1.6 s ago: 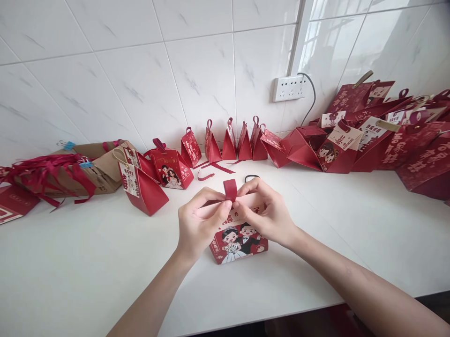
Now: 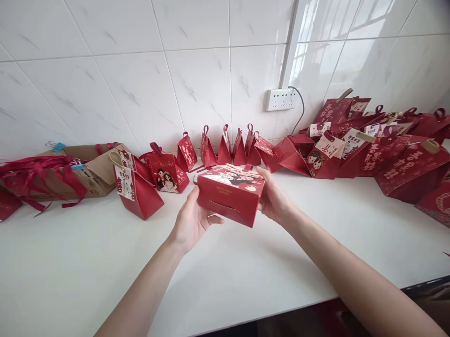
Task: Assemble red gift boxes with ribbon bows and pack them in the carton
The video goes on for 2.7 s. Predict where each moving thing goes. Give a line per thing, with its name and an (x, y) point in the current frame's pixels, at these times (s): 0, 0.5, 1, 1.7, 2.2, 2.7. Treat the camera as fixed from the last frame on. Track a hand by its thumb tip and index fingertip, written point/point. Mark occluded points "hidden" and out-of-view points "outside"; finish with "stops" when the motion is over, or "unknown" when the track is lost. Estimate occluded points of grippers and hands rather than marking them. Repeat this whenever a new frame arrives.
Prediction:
red gift box with cartoon bride and groom: (230, 193) (223, 195) (240, 200) (265, 229) (267, 239) (248, 198)
left hand: (201, 183)/(219, 182) (201, 190)/(206, 193) (232, 242)/(207, 189) (248, 266)/(249, 252) (255, 278)/(254, 272) (226, 228)/(217, 196)
right hand: (252, 169)/(240, 176) (258, 171)/(229, 191) (250, 174)/(238, 184) (257, 178)/(234, 189) (257, 186)/(232, 195) (259, 168)/(251, 179)

